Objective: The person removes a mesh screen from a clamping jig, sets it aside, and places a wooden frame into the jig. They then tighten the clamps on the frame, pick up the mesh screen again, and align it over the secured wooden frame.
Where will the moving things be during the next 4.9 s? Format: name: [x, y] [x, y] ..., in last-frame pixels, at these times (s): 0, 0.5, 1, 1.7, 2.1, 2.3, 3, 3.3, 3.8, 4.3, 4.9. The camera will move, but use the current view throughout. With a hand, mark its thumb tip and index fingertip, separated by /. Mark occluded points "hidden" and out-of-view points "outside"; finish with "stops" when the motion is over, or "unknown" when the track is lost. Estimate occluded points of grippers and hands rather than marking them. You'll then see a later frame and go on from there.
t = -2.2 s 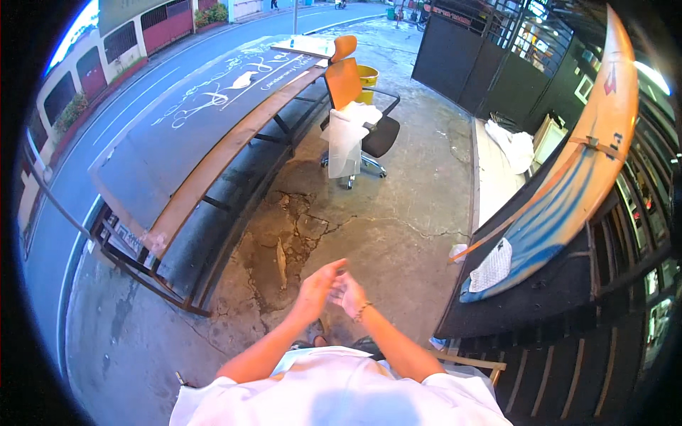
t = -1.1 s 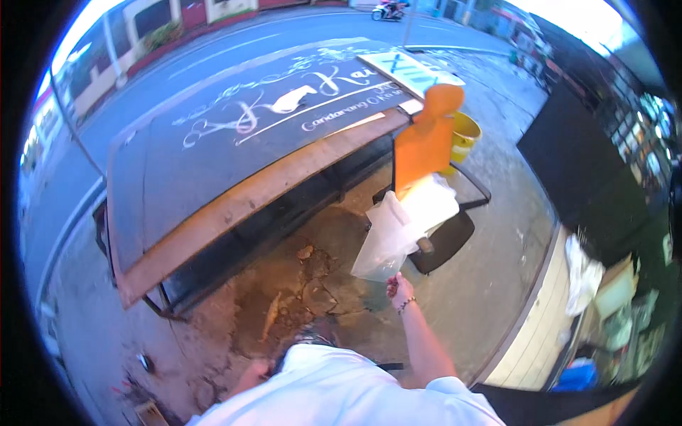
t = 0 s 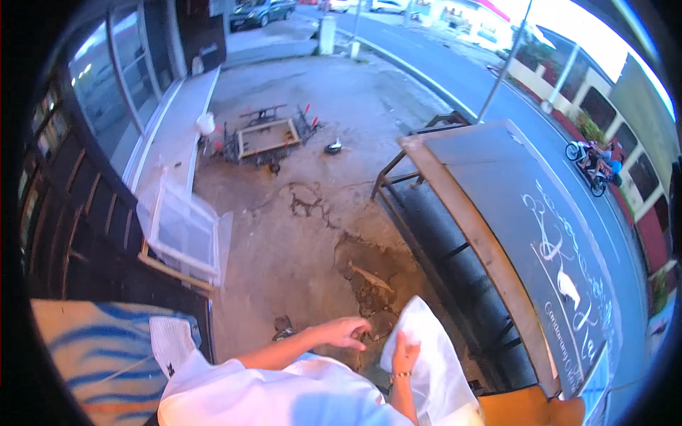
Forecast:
white translucent mesh sheet: [432, 357] [306, 274] [259, 230] [236, 158] [217, 114] [211, 113] [226, 95] [238, 88] [281, 90] [329, 75] [349, 81]
left hand: [363, 346]/[366, 332] [276, 266]/[279, 263] [222, 244]/[217, 241] [213, 175]/[213, 172] [208, 121]/[209, 120] [200, 120]/[201, 120] [208, 89]/[208, 88] [219, 89]/[218, 90] [254, 101]/[255, 103] [279, 121]/[278, 122] [315, 102]/[313, 103]
right hand: [399, 337]/[398, 345] [300, 282]/[308, 285] [323, 211]/[326, 220] [241, 138]/[243, 138] [211, 124]/[208, 121] [214, 120]/[217, 118] [261, 111]/[264, 110] [268, 94]/[270, 96] [301, 88]/[303, 92] [351, 78]/[352, 81] [373, 88]/[371, 91]

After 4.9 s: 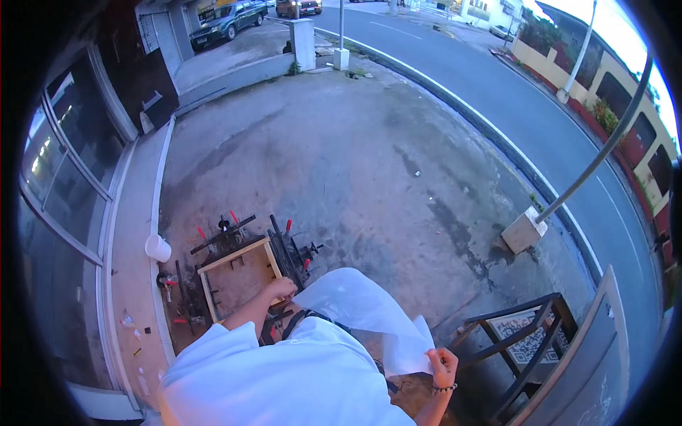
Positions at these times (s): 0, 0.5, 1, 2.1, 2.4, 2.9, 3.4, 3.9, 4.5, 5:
white translucent mesh sheet: [368, 309] [415, 335] [362, 233] [281, 147] [295, 135] [315, 115] [320, 104] [288, 138] [253, 181] [255, 194]
left hand: [296, 292]/[294, 296] [308, 304]/[305, 309] [292, 295]/[294, 298] [364, 292]/[367, 295] [299, 291]/[298, 295] [286, 214]/[284, 218] [311, 178]/[310, 183] [281, 143]/[277, 146] [267, 198]/[249, 204] [268, 187]/[263, 190]
right hand: [432, 352]/[428, 357] [450, 321]/[448, 328] [359, 203]/[364, 206] [215, 155]/[209, 155] [234, 157]/[227, 156] [308, 153]/[299, 156] [315, 111]/[300, 114] [281, 136]/[267, 143] [254, 162]/[254, 161] [271, 178]/[267, 182]

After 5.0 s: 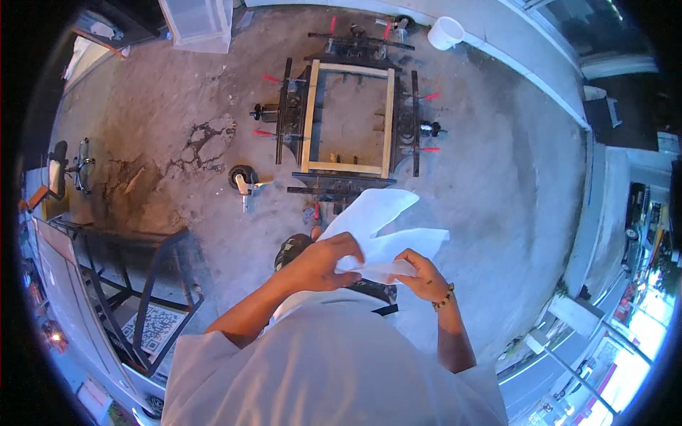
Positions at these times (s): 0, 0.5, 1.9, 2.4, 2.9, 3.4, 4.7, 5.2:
white translucent mesh sheet: [378, 236] [343, 236] [388, 39] [363, 82] [359, 88] [355, 101] [356, 131] [355, 130]
left hand: [360, 276]/[364, 262] [298, 226]/[298, 226] outside [307, 81]/[304, 71] [311, 97]/[308, 92] [311, 118]/[310, 112] [308, 143]/[304, 139] [309, 148]/[308, 141]
right hand: [390, 275]/[391, 262] [383, 267]/[387, 258] [495, 60]/[505, 46] [426, 101]/[430, 93] [401, 119]/[405, 109] [392, 127]/[398, 120] [403, 165]/[402, 159] [397, 168]/[400, 158]

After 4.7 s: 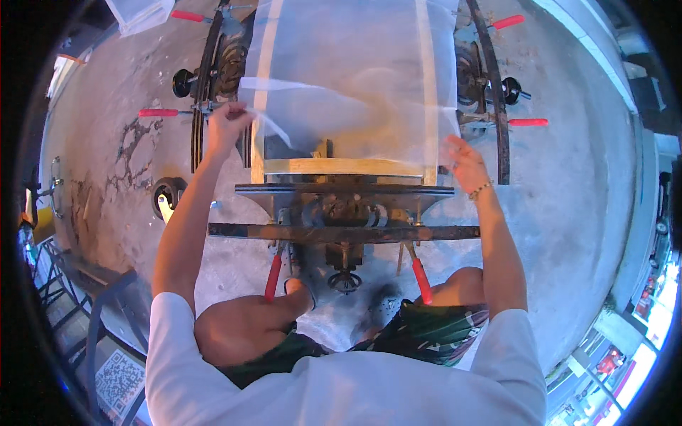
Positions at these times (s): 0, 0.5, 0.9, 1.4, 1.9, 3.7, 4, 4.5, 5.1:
white translucent mesh sheet: [352, 80] [352, 81] [364, 71] [346, 96] [349, 105] [343, 120] [342, 114] [346, 87] [344, 116]
left hand: [252, 115]/[248, 110] [263, 127]/[262, 115] [276, 62]/[259, 54] [226, 153]/[227, 148] [226, 165]/[228, 156] [233, 194]/[230, 192] [236, 195]/[231, 194] [238, 198]/[234, 196] [234, 203]/[231, 199]
right hand: [454, 151]/[451, 139] [443, 156]/[445, 137] [453, 144]/[455, 129] [466, 162]/[466, 156] [461, 186]/[462, 182] [456, 198]/[462, 194] [458, 201]/[465, 196] [460, 205]/[464, 199] [457, 208]/[463, 202]

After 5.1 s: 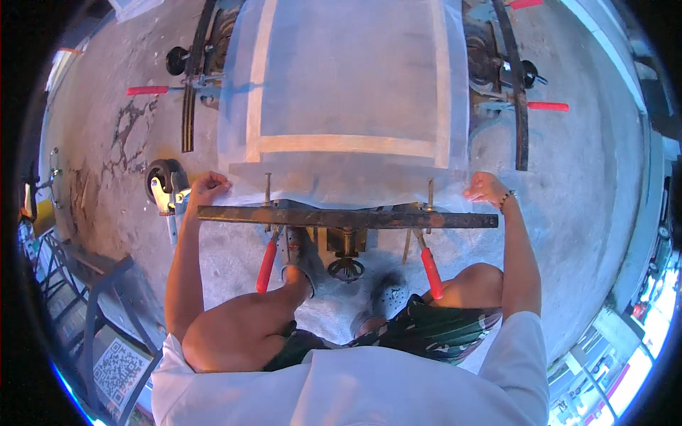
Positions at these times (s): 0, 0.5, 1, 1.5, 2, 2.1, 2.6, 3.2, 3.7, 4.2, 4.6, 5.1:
long dark metal clamping bar: [347, 218] [347, 218] [347, 218] [349, 217] [348, 193] [354, 171] [351, 170] [348, 171] stops
left hand: [226, 185]/[224, 181] [225, 181]/[223, 179] [195, 174]/[203, 177] [197, 199]/[206, 197] [184, 183]/[189, 182] [184, 165]/[188, 164] [226, 167]/[222, 165] [228, 170]/[224, 166] [226, 173]/[220, 168] [231, 171]/[225, 167] stops
right hand: [467, 194]/[473, 187] [472, 188]/[474, 184] [490, 190]/[493, 192] [500, 206]/[498, 212] [506, 201]/[509, 192] [500, 185]/[504, 176] [459, 177]/[467, 177] [454, 179]/[463, 178] [457, 181]/[466, 179] stops

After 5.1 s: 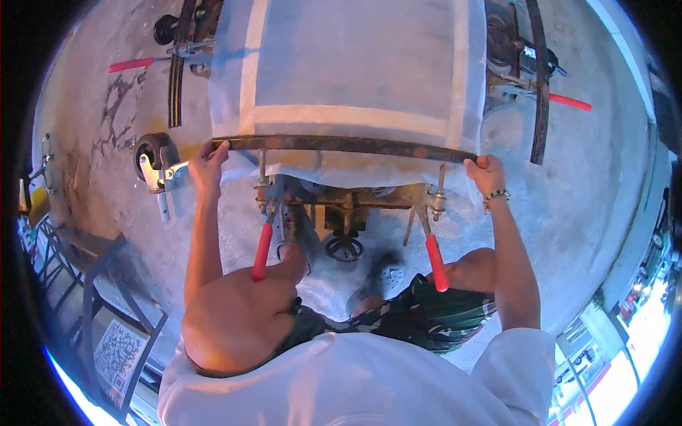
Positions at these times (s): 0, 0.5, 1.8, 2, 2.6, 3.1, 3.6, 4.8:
left hand: [226, 142]/[218, 139] [228, 141]/[220, 138] [230, 142]/[223, 143] [233, 143]/[222, 142] [213, 140]/[220, 140] [213, 139]/[220, 142] [213, 137]/[219, 141] [225, 138]/[213, 140]
right hand: [467, 162]/[476, 163] [467, 164]/[475, 164] [469, 163]/[476, 165] [470, 163]/[477, 166] [478, 164]/[482, 161] [480, 165]/[481, 152] [481, 165]/[485, 155] [476, 168]/[487, 173]

